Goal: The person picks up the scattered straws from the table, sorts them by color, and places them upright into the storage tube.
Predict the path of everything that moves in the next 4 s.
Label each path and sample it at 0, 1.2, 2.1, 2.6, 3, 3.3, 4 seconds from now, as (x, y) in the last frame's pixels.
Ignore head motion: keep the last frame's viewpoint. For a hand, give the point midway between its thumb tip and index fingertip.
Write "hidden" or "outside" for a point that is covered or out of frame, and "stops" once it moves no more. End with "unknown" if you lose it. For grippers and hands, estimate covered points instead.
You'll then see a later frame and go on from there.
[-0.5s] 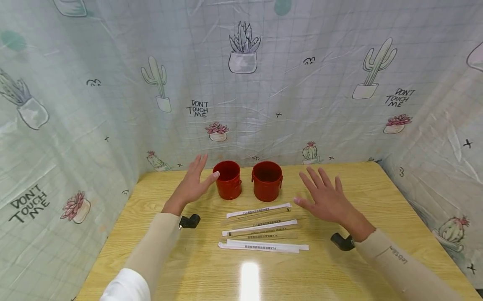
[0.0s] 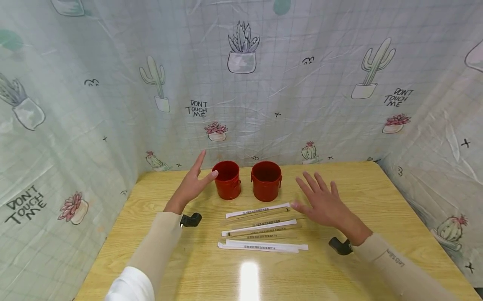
left hand: (210, 160) (216, 163) (220, 166) stops

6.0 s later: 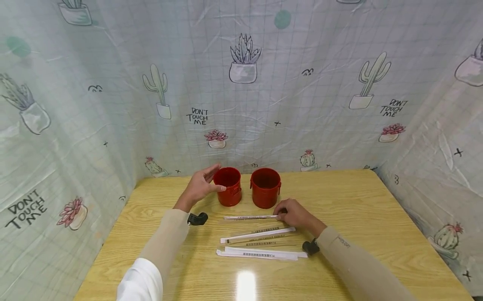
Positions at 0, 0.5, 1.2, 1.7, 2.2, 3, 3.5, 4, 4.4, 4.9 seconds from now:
white paper-wrapped straw: (256, 217) (255, 219) (251, 216) (258, 196) (259, 180) (247, 161) (241, 152) (234, 147) (229, 151) (225, 171)
right hand: (275, 217) (275, 219) (273, 220) (268, 216) (260, 205) (246, 186) (240, 177) (231, 170) (227, 172) (231, 171)

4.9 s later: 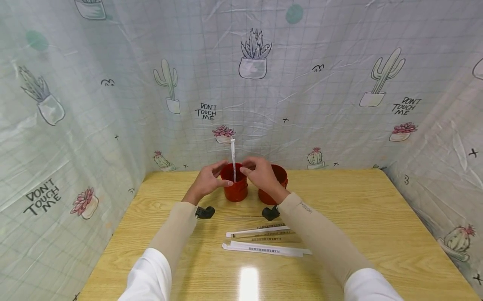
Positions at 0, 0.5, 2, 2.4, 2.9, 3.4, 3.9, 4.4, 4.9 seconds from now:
white paper-wrapped straw: (263, 230) (263, 230) (264, 230) (264, 230) (263, 232) (262, 225) (258, 207) (252, 180) (246, 152)
right hand: (239, 167) (253, 185) (282, 225) (282, 228) (282, 227) (283, 225) (277, 212) (263, 193) (250, 174)

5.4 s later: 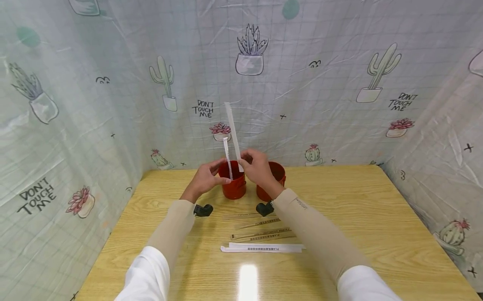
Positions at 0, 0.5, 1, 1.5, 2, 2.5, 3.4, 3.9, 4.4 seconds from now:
white paper-wrapped straw: (235, 138) (234, 144) (231, 164) stops
right hand: (237, 160) (235, 165) (238, 166) (246, 188) (265, 221) (282, 239) (287, 246) stops

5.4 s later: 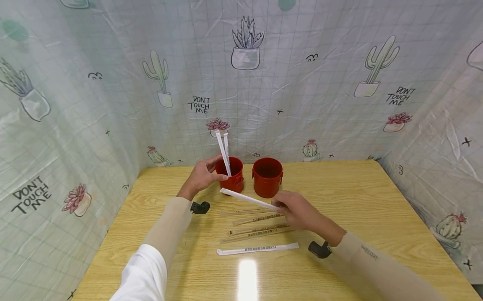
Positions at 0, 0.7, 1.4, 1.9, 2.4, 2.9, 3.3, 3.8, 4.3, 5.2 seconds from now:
white paper-wrapped straw: (257, 202) (241, 179) (241, 136) (229, 139) (227, 157) stops
white paper-wrapped straw: (257, 249) (257, 249) (257, 249) (257, 249) (257, 249) (257, 249) (257, 249) (256, 249) (258, 254) (250, 214)
right hand: (275, 211) (256, 188) (239, 158) (230, 160) (238, 171) (252, 221) (268, 245) (274, 248) (277, 248) (263, 214)

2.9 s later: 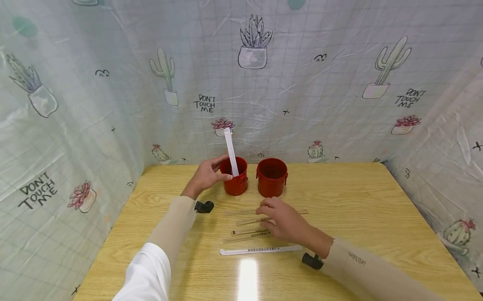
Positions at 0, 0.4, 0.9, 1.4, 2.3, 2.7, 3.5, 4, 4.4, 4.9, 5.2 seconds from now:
white paper-wrapped straw: (260, 250) (260, 250) (261, 250) (262, 255) (254, 215) (245, 188) (242, 132) (239, 140) (237, 142) (234, 156) (234, 156)
right hand: (256, 222) (272, 246) (278, 250) (281, 249) (268, 215) (254, 194) (239, 149) (238, 157) (238, 159) (238, 160) (238, 171)

